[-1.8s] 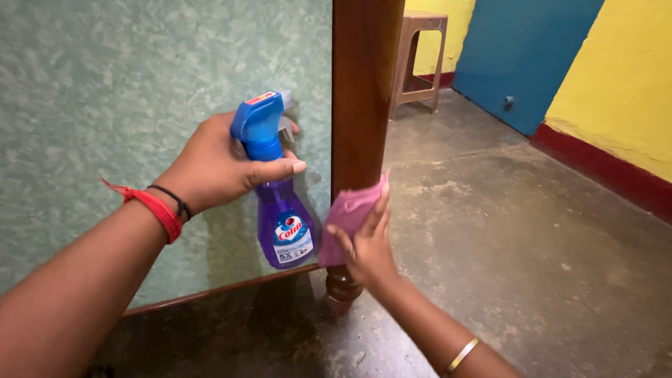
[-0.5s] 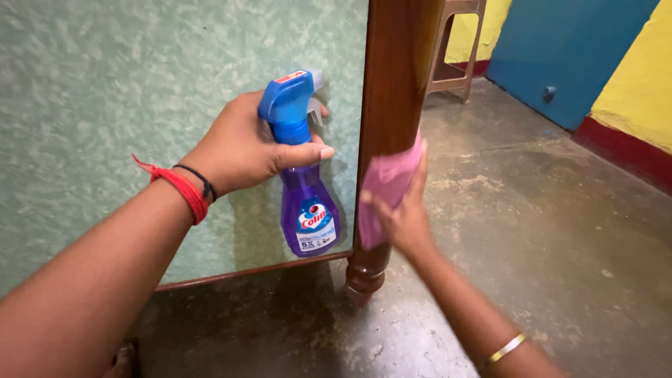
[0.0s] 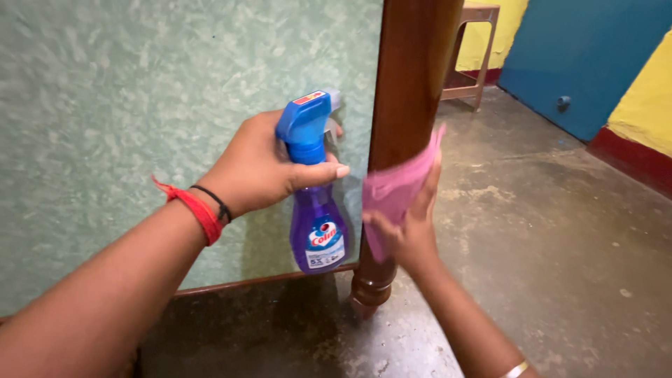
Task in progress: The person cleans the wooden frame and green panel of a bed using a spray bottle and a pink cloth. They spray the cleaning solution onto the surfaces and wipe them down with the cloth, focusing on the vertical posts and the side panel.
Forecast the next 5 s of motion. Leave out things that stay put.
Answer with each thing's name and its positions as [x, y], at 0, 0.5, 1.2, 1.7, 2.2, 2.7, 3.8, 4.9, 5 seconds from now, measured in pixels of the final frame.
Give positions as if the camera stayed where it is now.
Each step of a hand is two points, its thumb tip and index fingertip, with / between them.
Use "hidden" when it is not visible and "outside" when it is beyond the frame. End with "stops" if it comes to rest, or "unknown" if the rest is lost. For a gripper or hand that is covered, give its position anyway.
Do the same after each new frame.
purple spray bottle with blue trigger head: [313, 196] [328, 286] [331, 317] [362, 327] [312, 337] [310, 343] [312, 349] [303, 348] [304, 349]
folded pink cloth: [395, 196] [387, 282] [415, 293] [419, 297] [374, 271] [377, 283] [377, 287] [363, 295] [370, 291]
left hand: [339, 176]/[334, 143] [365, 249]/[355, 242] [366, 315]/[341, 306] [395, 324]/[371, 309] [344, 326]/[323, 314] [339, 333]/[328, 321] [337, 333]/[328, 320] [328, 330]/[322, 321] [329, 330]/[321, 323]
right hand: [364, 222]/[445, 160] [371, 292]/[408, 241] [433, 296]/[414, 296] [436, 300]/[420, 295] [351, 284]/[405, 254] [366, 297]/[380, 244] [365, 298]/[361, 264] [347, 307]/[347, 281] [356, 305]/[361, 267]

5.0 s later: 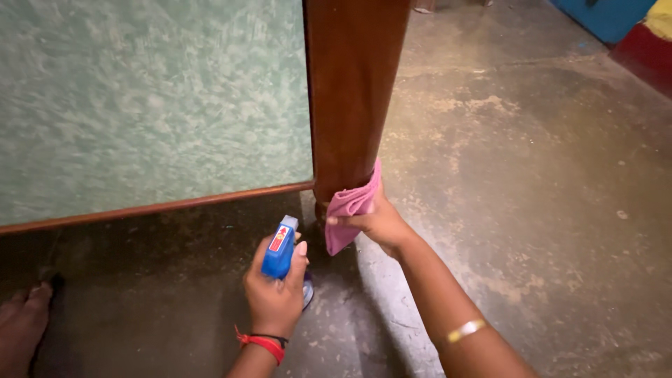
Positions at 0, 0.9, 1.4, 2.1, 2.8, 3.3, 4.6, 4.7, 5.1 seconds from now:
purple spray bottle with blue trigger head: [276, 266] [287, 266] [289, 262] [289, 262] [286, 257] [286, 258] [295, 259] [296, 258] [293, 252]
folded pink cloth: [352, 207] [352, 211] [344, 218] [347, 226] [356, 190] [349, 200] [365, 116] [362, 140] [353, 184]
left hand: [302, 247]/[296, 240] [314, 249]/[302, 238] [312, 244]/[301, 235] [311, 244]/[298, 235] [309, 238]/[298, 229] [309, 240]/[298, 234] [313, 240]/[302, 233] stops
right hand: [335, 222]/[344, 182] [334, 224]/[369, 173] [322, 225]/[376, 199] [336, 240]/[347, 194] [340, 209]/[348, 162] [331, 213]/[375, 173] [313, 130]/[417, 74] [314, 152]/[409, 102] [318, 184]/[393, 145]

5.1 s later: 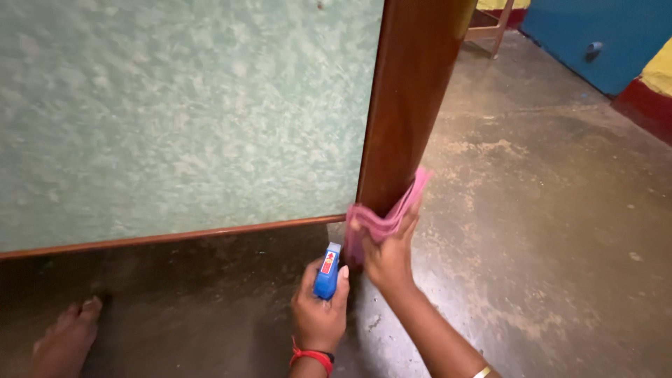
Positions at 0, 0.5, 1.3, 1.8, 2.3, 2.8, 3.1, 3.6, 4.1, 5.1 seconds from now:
folded pink cloth: [384, 224] [397, 176] [426, 62] [397, 172] [416, 105] [379, 233] [381, 218] [388, 204] [382, 234] [376, 233]

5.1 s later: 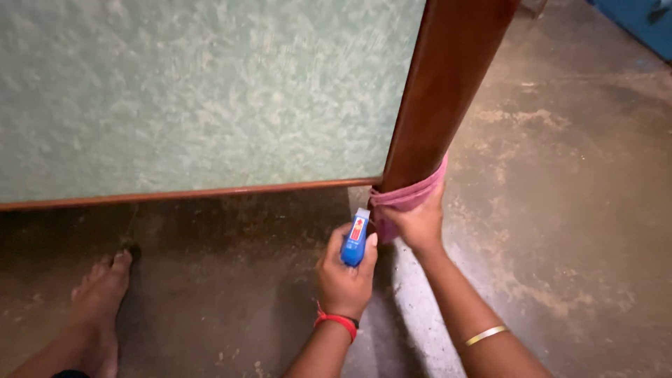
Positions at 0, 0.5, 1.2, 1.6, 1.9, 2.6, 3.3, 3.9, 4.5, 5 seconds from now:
purple spray bottle with blue trigger head: [353, 253] [353, 253] [346, 255] [344, 257] [347, 257] [347, 255] [343, 258] [377, 250] [357, 244] [354, 255]
folded pink cloth: [404, 198] [406, 200] [397, 214] [396, 214] [398, 220] [403, 226] [408, 218] [424, 234] [415, 199] [414, 208]
left hand: [374, 238]/[357, 227] [374, 238]/[358, 228] [369, 239]/[355, 231] [368, 241]/[353, 233] [372, 242]/[358, 233] [371, 243]/[360, 233] [370, 246]/[361, 235] [404, 251]/[389, 236] [386, 246]/[378, 237] [382, 251]/[372, 233]
right hand: [377, 203]/[427, 166] [371, 200]/[426, 176] [377, 220]/[417, 180] [370, 217]/[417, 191] [377, 228]/[410, 188] [386, 233]/[426, 189] [396, 230]/[418, 172] [402, 243]/[422, 211] [376, 206]/[454, 169] [399, 216]/[429, 157]

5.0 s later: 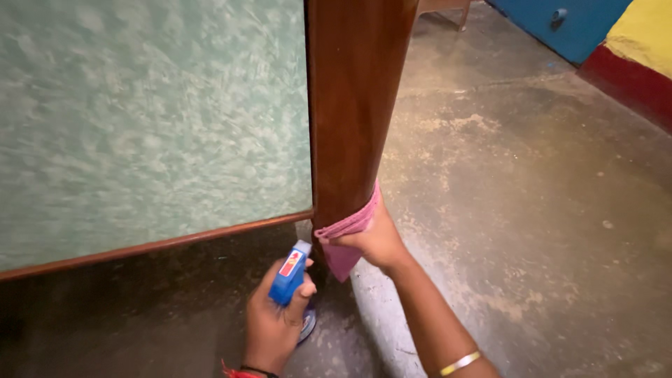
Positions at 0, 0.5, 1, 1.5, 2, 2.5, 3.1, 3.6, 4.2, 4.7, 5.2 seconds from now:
folded pink cloth: [345, 229] [343, 223] [352, 231] [343, 234] [346, 243] [341, 245] [340, 253] [342, 258] [365, 242] [354, 241] [343, 227]
left hand: [312, 282]/[303, 262] [306, 279]/[298, 264] [307, 277]/[301, 263] [306, 279]/[300, 265] [303, 278]/[298, 264] stops
right hand: [329, 240]/[356, 173] [306, 222]/[365, 193] [339, 243]/[335, 195] [308, 230]/[370, 200] [337, 260]/[334, 207] [305, 235]/[365, 213] [315, 253]/[356, 215] [330, 257]/[358, 238] [344, 249]/[381, 207] [350, 239]/[344, 182] [308, 226]/[368, 191]

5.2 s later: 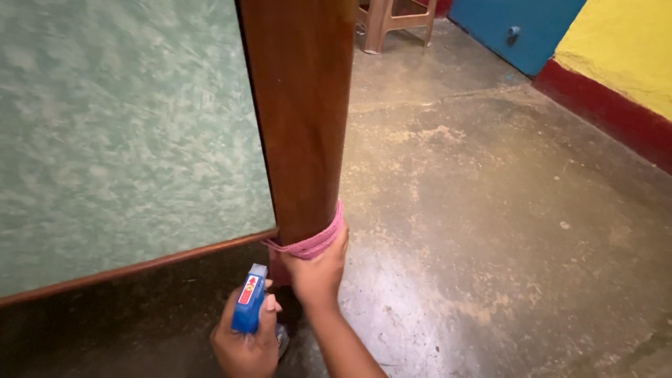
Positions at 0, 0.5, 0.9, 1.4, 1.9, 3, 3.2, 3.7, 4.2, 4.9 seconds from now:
purple spray bottle with blue trigger head: [246, 319] [248, 316] [243, 318] [247, 315] [247, 314] [250, 312] [251, 312] [179, 204] outside hidden
folded pink cloth: [309, 247] [319, 263] [298, 207] [306, 208] [297, 113] [250, 2] [292, 114] [298, 114] outside outside
left hand: [269, 298]/[263, 287] [271, 296]/[262, 282] [267, 296]/[259, 284] [270, 295]/[260, 283] [269, 295]/[258, 282] [272, 294]/[260, 281] [273, 291]/[262, 282] [218, 169]/[216, 148] unknown
right hand: [271, 248]/[333, 209] [312, 262]/[311, 204] [276, 198]/[344, 114] [275, 217]/[352, 167] [257, 126]/[369, 74] outside [244, 131]/[362, 67] [252, 124]/[368, 69] outside outside

